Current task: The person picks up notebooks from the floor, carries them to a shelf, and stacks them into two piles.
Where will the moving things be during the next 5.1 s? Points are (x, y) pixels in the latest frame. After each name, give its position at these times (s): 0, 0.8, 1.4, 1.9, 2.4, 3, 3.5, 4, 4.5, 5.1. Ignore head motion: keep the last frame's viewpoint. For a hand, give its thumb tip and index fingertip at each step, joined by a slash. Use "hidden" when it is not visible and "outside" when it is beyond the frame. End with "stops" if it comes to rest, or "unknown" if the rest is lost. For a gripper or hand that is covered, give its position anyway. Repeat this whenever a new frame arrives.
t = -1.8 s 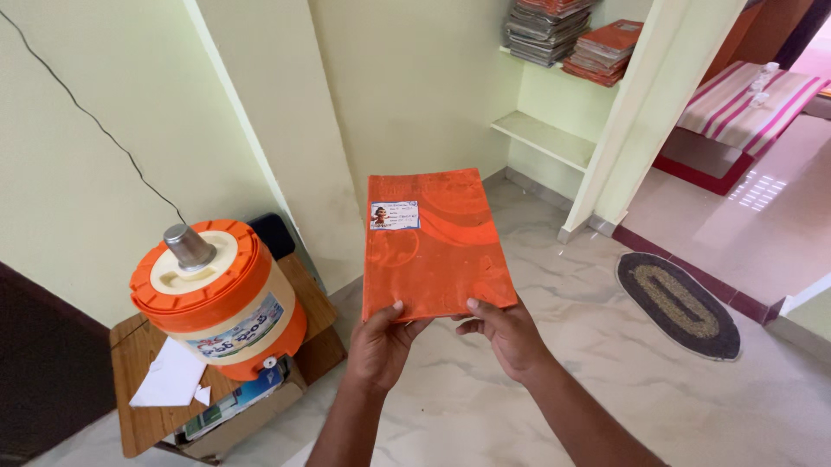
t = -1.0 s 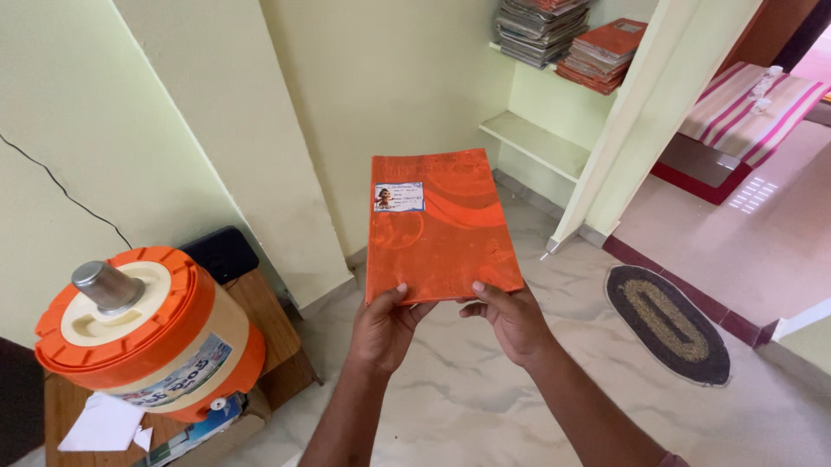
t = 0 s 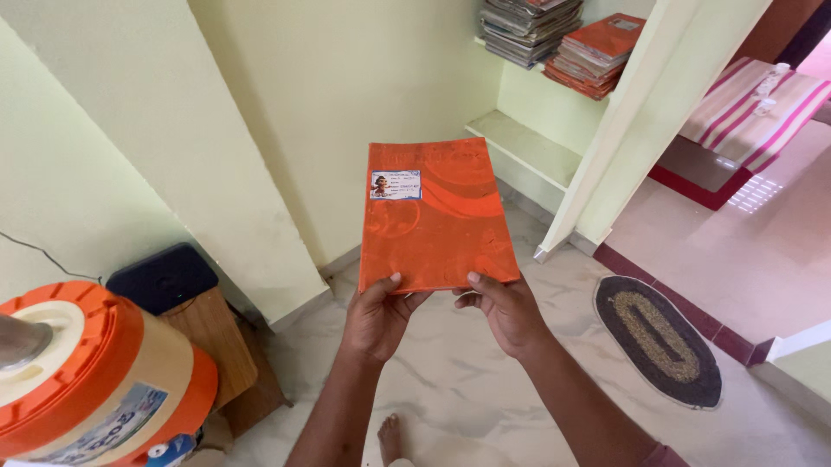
orange notebook with corner name label: (434, 211) (429, 159) (428, 114) (459, 59) (488, 52) (444, 57) (408, 60) (429, 50) (453, 15) outside
left hand: (394, 273)/(402, 248) (387, 206)/(398, 189) (387, 156)/(401, 140) (419, 98)/(427, 87) (447, 90)/(456, 84) (399, 95)/(415, 87) (362, 100)/(380, 90) (385, 89)/(402, 79) (415, 47)/(429, 38) (425, 4)/(402, 0)
right hand: (476, 273)/(470, 257) (455, 215)/(454, 207) (451, 161)/(454, 158) (483, 99)/(494, 85) (509, 94)/(523, 76) (464, 105)/(489, 80) (421, 109)/(446, 90) (437, 98)/(471, 81) (459, 50)/(481, 33) (465, 32)/(505, 4)

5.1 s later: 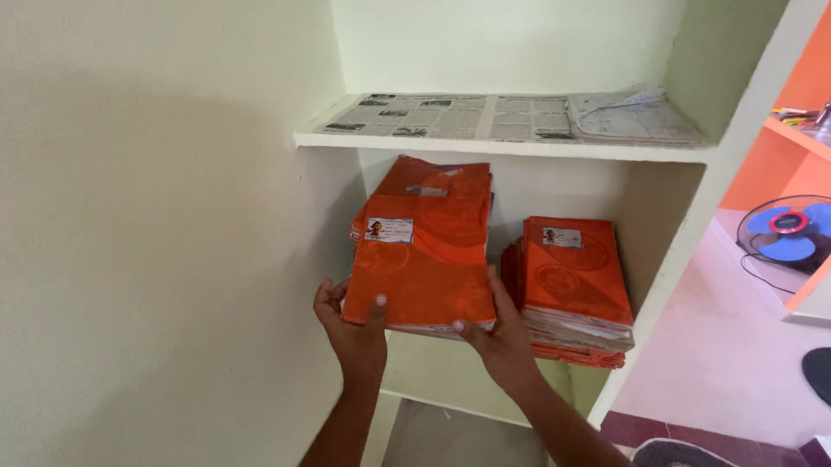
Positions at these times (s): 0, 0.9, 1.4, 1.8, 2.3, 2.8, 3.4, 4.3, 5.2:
orange notebook with corner name label: (422, 256) (428, 220) (438, 201) (446, 189) (452, 188) (460, 191) (477, 196) (481, 211) (481, 211)
left hand: (381, 293)/(332, 277) (421, 280)/(401, 248) (434, 261)/(413, 228) (439, 247)/(421, 216) (446, 249)/(427, 216) (456, 250)/(437, 219) (467, 254)/(450, 224) (473, 296)/(448, 248) (600, 431)/(605, 344)
right hand: (452, 319)/(488, 266) (448, 289)/(455, 263) (460, 264)/(464, 243) (472, 253)/(473, 232) (478, 249)/(480, 228) (478, 274)/(500, 229) (500, 293)/(528, 238) (518, 357)/(551, 298) outside/(674, 407)

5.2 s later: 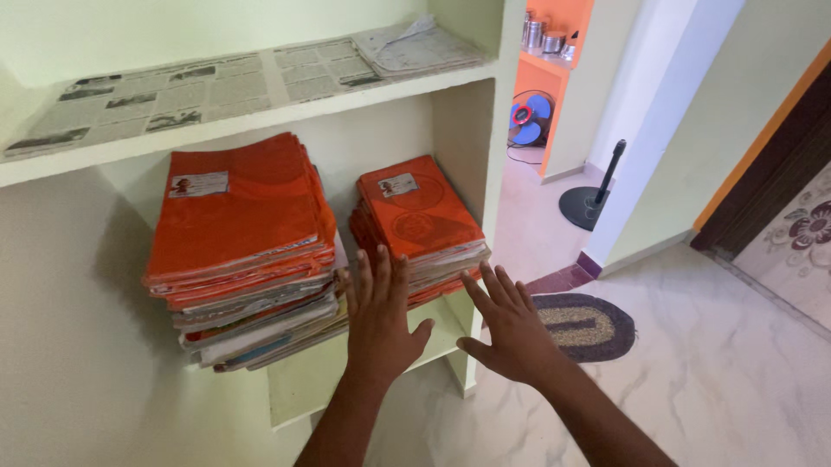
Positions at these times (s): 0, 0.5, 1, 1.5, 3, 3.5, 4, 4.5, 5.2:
left hand: (429, 322)/(401, 254) (457, 317)/(438, 248) (475, 299)/(456, 233) (490, 295)/(477, 230) (544, 353)/(553, 290) (567, 362)/(578, 303) (608, 406)/(633, 346) (651, 441)/(679, 375) outside/(750, 413)
right hand: (460, 345)/(463, 270) (502, 340)/(508, 269) (520, 335)/(535, 267) (532, 335)/(561, 265) (546, 395)/(595, 354) (553, 411)/(614, 388) (591, 450)/(670, 444) outside outside

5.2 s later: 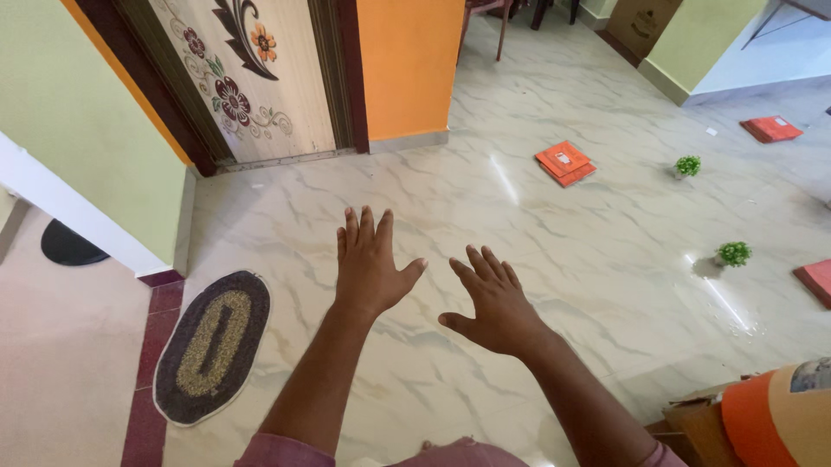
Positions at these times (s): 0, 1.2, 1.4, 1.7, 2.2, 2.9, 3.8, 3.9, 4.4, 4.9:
left hand: (423, 263)/(384, 211) (432, 237)/(412, 179) (431, 236)/(412, 179) (425, 232)/(405, 177) (438, 243)/(422, 190) (476, 236)/(466, 185) (512, 191)/(503, 148) (514, 186)/(507, 147) (511, 164)/(513, 131) (521, 152)/(524, 124)
right hand: (444, 321)/(456, 261) (446, 275)/(473, 231) (440, 277)/(469, 233) (432, 280)/(459, 237) (447, 271)/(474, 229) (483, 248)/(511, 214) (527, 205)/(553, 182) (531, 199)/(557, 177) (535, 183)/(568, 162) (541, 168)/(572, 151)

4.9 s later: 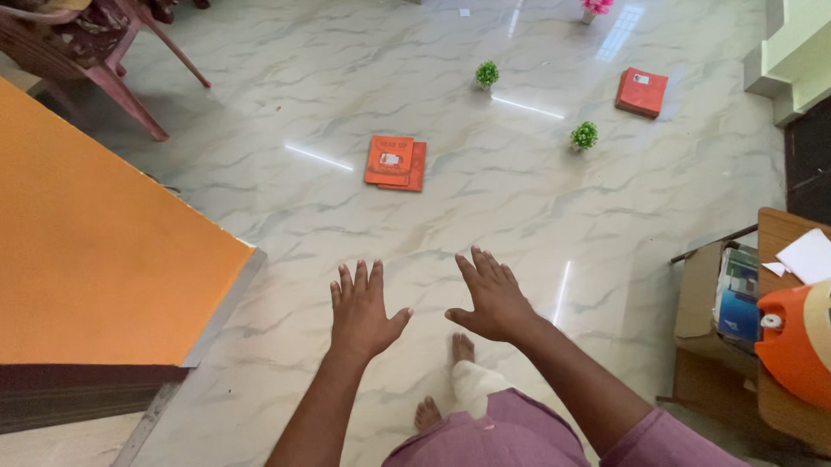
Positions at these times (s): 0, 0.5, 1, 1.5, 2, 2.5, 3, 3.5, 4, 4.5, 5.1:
left hand: (409, 312)/(373, 261) (417, 244)/(381, 202) (438, 204)/(405, 166) (419, 177)/(387, 140) (391, 150)/(367, 116) (380, 121)/(361, 86) (387, 105)/(368, 74) (392, 91)/(375, 66) (386, 88)/(370, 64) (370, 83)/(361, 59) (366, 103)/(360, 82)
right hand: (451, 316)/(462, 255) (456, 248)/(463, 197) (456, 214)/(456, 168) (442, 185)/(446, 145) (416, 158)/(427, 124) (402, 132)/(416, 100) (405, 113)/(418, 84) (411, 101)/(423, 78) (410, 99)/(421, 80) (392, 99)/(410, 86) (396, 120)/(417, 109)

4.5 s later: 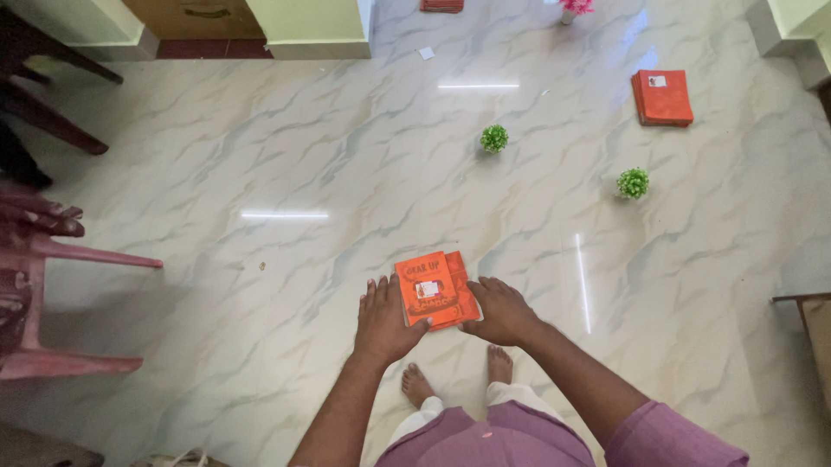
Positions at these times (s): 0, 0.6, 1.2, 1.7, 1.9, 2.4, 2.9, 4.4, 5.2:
orange Gear Up Science book: (427, 289) (427, 289) (427, 289) (427, 289) (427, 289) (427, 289) (427, 306) (433, 306) (432, 295)
left hand: (429, 323)/(391, 275) (416, 328)/(388, 285) (416, 353)/(392, 316) (426, 348)/(405, 316) (431, 345)/(409, 316) (436, 346)/(415, 323) (431, 342)/(412, 327) (421, 322)/(418, 322) (418, 314)/(417, 301)
right hand: (464, 327)/(472, 281) (465, 332)/(481, 293) (471, 345)/(481, 309) (470, 351)/(477, 319) (470, 356)/(475, 325) (462, 352)/(470, 328) (455, 341)/(468, 326) (453, 339)/(461, 323) (458, 310)/(459, 309)

